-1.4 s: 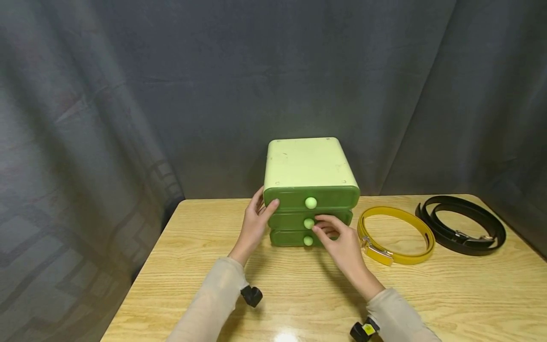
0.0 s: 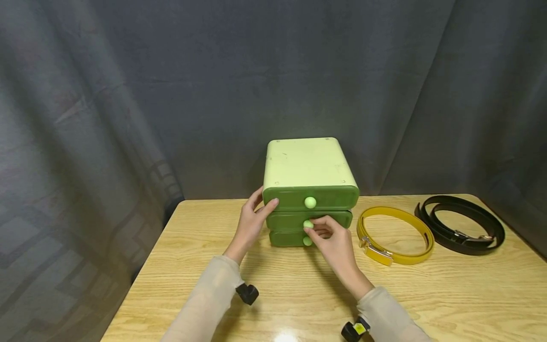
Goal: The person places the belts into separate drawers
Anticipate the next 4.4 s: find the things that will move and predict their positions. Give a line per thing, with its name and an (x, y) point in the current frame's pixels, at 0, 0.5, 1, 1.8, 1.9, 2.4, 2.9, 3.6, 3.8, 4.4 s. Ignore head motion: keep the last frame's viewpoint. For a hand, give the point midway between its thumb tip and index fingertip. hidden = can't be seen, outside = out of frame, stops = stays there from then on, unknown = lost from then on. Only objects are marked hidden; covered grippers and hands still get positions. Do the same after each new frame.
green middle drawer with round knob: (307, 222) (307, 224) (308, 228) (308, 233) (308, 234) (309, 237) (310, 240) (311, 246) (312, 248) (313, 254)
right hand: (310, 229) (311, 232) (311, 238) (311, 245) (311, 246) (313, 252) (313, 256) (314, 265) (314, 268) (316, 276)

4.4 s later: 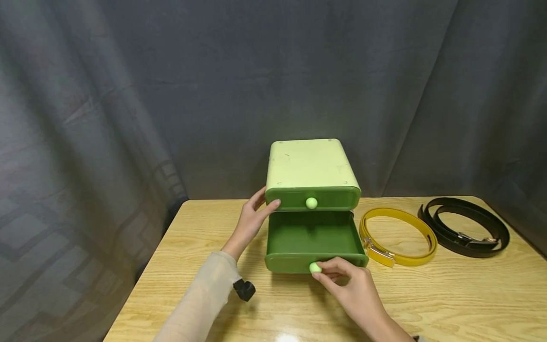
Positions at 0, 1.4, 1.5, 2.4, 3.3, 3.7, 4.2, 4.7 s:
right hand: (317, 276) (318, 291) (318, 291) (344, 288) (396, 259) (398, 254) (393, 245) (381, 243)

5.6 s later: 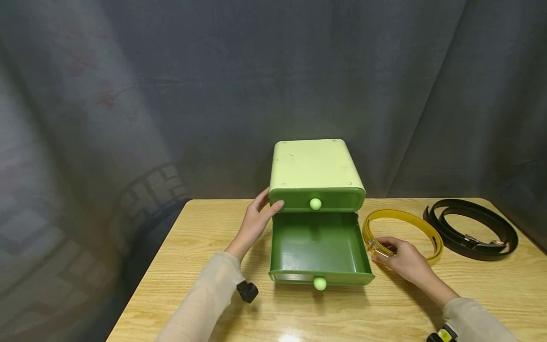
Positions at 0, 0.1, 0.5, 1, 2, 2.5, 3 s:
coiled yellow belt: (403, 237) (402, 237) (402, 236) (406, 234) (417, 241) (416, 248) (417, 252)
right hand: (379, 252) (380, 252) (386, 249) (400, 246) (420, 250) (424, 258) (427, 272)

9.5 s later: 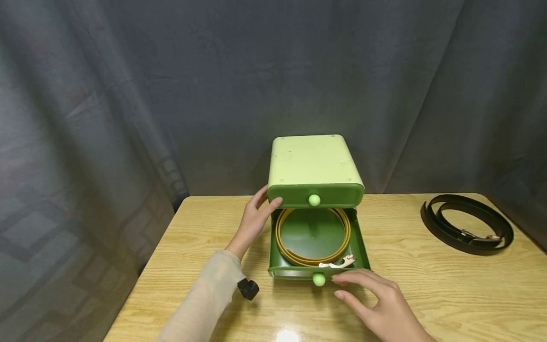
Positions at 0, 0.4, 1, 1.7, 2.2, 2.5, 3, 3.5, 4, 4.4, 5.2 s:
green middle drawer with round knob: (317, 269) (317, 269) (317, 269) (317, 269) (317, 269) (317, 270) (320, 261) (320, 256) (319, 251) (317, 247) (315, 239)
right hand: (339, 291) (331, 294) (323, 290) (321, 288) (320, 286) (321, 286) (324, 276) (323, 271) (320, 264) (319, 259) (318, 249)

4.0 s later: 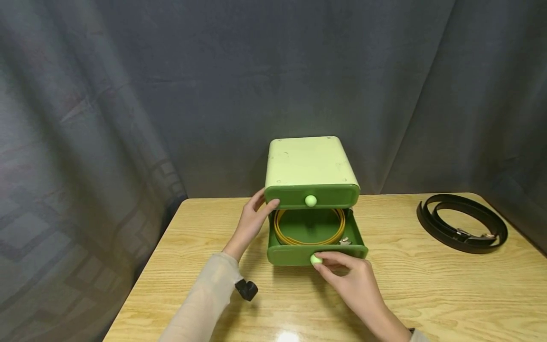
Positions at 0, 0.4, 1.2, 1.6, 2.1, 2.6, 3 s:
green middle drawer with round knob: (315, 251) (313, 246) (312, 239) (312, 235) (310, 230) (310, 225) (309, 222)
right hand: (317, 264) (316, 259) (315, 249) (314, 244) (313, 238) (312, 232) (312, 229)

